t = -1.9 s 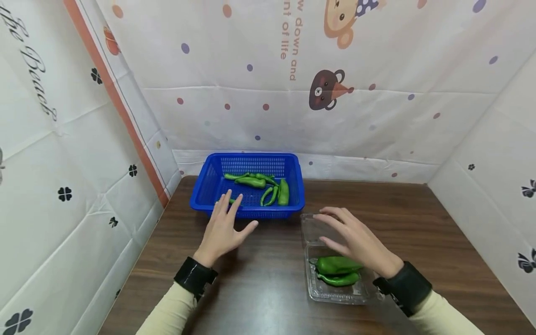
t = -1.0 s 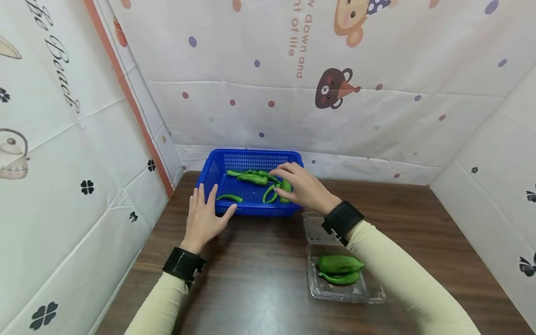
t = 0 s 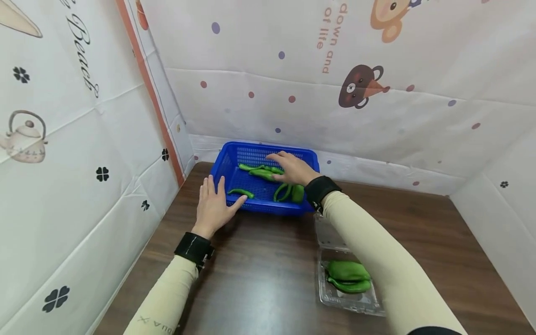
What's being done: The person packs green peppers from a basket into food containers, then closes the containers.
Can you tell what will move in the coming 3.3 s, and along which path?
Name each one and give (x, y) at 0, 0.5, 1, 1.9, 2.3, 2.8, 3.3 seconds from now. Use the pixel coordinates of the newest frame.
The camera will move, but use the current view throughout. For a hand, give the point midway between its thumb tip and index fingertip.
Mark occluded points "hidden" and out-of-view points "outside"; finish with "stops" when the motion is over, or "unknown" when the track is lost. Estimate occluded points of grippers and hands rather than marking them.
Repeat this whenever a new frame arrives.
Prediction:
right hand: (269, 168) (262, 168) (264, 173) (264, 176) stops

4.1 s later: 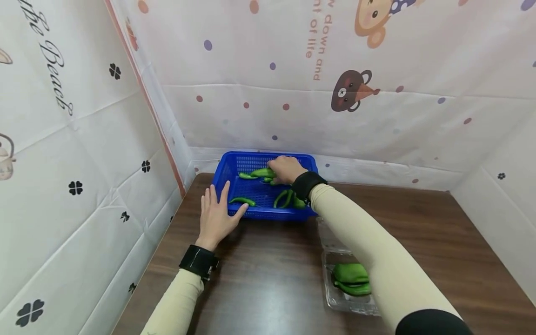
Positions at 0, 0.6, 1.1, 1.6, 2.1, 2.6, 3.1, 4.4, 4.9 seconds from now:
large light green pepper: (264, 173) (269, 174) (273, 176) (277, 176) (281, 178) (287, 180) (289, 182) (313, 187) (324, 190)
left hand: (237, 195) (250, 200) (259, 201) (265, 202) (267, 204) unknown
right hand: (273, 178) (277, 177) (281, 179) (285, 180) (289, 182) (295, 184) (299, 187) (322, 192) (332, 195)

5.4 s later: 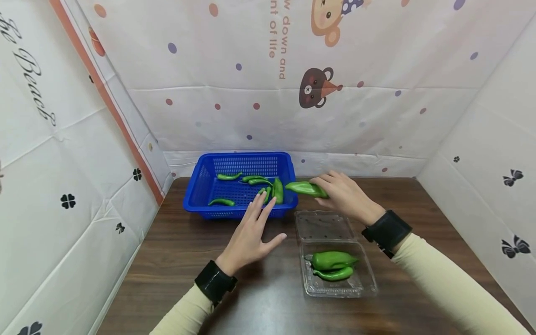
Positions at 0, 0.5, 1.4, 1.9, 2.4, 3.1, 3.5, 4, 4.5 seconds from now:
large light green pepper: (307, 189) (320, 195) (341, 208) (346, 216) (346, 226) (336, 251) (332, 264) (328, 271) (329, 277)
left hand: (282, 219) (289, 228) (304, 249) (311, 260) (313, 270) stops
right hand: (315, 193) (331, 198) (352, 212) (356, 220) (353, 229) (346, 257) (343, 269) (339, 276) (336, 275)

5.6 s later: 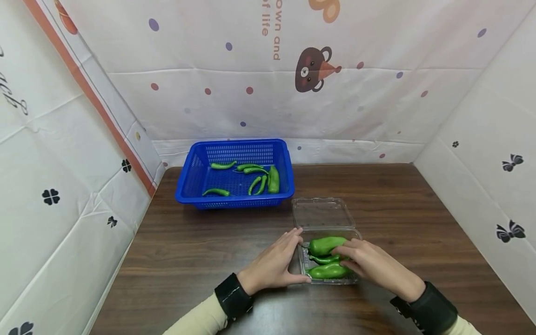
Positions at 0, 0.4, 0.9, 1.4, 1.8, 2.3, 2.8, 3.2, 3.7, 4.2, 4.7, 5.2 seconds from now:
left hand: (310, 265) (310, 265) (308, 247) (286, 223) (259, 204) (237, 192) (221, 187) (214, 186) (207, 185) stops
right hand: (340, 264) (340, 264) (337, 259) (315, 232) (280, 198) (250, 177) (234, 170) (227, 170) (221, 166) (219, 166) stops

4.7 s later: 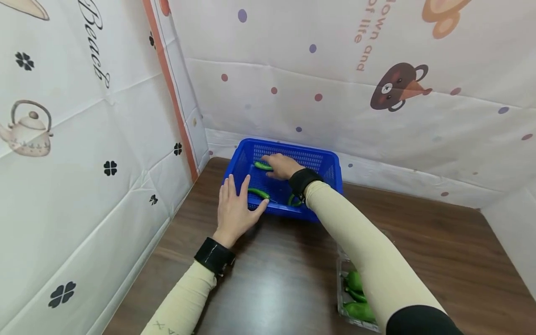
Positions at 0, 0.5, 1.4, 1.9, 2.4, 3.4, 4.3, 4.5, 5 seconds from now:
slender green pepper: (264, 167) (262, 166) (261, 168) (262, 171) (263, 173) (276, 174) (303, 188) (310, 192) (329, 202)
left hand: (258, 189) (259, 189) (258, 189) (257, 189) (257, 188) (281, 201) (309, 216) unknown
right hand: (264, 168) (263, 168) (263, 168) (263, 169) (264, 172) (279, 179) (308, 196) (316, 199) (338, 210)

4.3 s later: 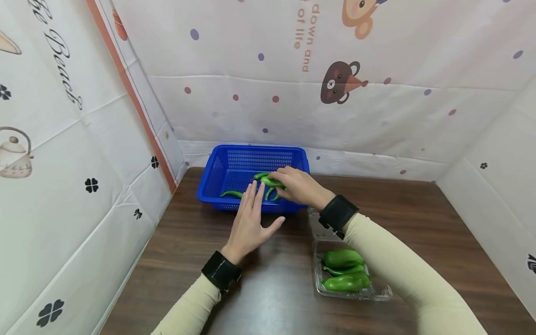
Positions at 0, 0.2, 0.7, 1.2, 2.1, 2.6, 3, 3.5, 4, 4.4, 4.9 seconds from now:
slender green pepper: (271, 181) (278, 184) (296, 190) (310, 200) (330, 218) (341, 227) (344, 233) (344, 237) (344, 243) (341, 248) (339, 252)
right hand: (273, 185) (280, 187) (300, 194) (313, 204) (332, 222) (344, 230) (347, 236) (347, 240) (346, 246) (347, 252) (345, 257)

